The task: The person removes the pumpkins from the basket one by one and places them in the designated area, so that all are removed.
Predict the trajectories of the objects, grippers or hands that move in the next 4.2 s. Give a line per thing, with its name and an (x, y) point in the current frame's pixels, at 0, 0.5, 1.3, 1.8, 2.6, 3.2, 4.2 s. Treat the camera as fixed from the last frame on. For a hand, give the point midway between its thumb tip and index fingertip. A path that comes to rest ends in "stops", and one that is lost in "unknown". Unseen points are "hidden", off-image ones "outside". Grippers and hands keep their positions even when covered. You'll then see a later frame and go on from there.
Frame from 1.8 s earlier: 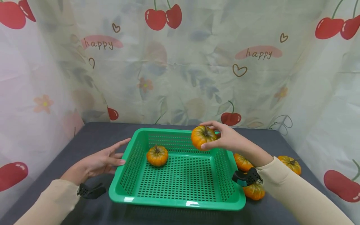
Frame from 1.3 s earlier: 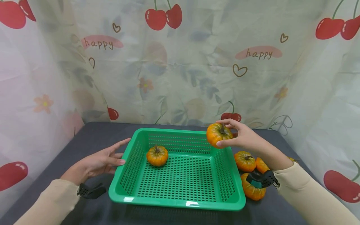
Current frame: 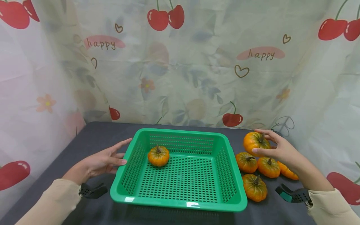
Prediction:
small orange pumpkin: (256, 144) (264, 150) (271, 164) (275, 172) (279, 186) (280, 189) (278, 190)
right hand: (251, 138) (259, 143) (265, 157) (269, 165) (273, 177) stops

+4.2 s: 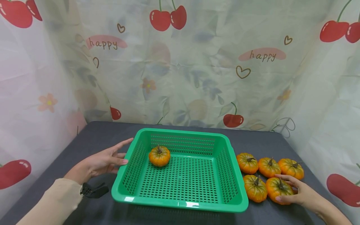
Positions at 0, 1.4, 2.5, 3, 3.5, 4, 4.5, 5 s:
right hand: (273, 181) (275, 167) (246, 138) (220, 130) (199, 129) (179, 135) (168, 145) (163, 149)

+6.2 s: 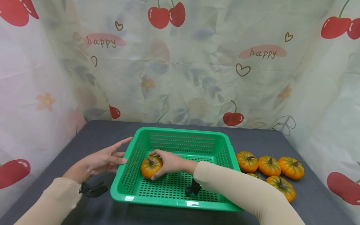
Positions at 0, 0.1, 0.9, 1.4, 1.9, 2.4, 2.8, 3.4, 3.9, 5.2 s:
small orange pumpkin: (152, 167) (152, 168) (159, 151) (167, 140) (179, 134) (194, 129) (209, 126) (229, 128) (244, 134) (280, 155)
right hand: (151, 164) (151, 164) (157, 149) (165, 138) (176, 132) (192, 128) (206, 124) (226, 126) (240, 131) (276, 147)

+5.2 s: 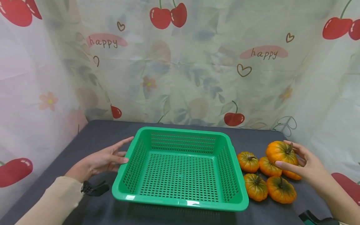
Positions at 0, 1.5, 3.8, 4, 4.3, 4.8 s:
small orange pumpkin: (281, 155) (307, 183) (306, 192) stops
right hand: (277, 148) (304, 176) (301, 185) (301, 185) unknown

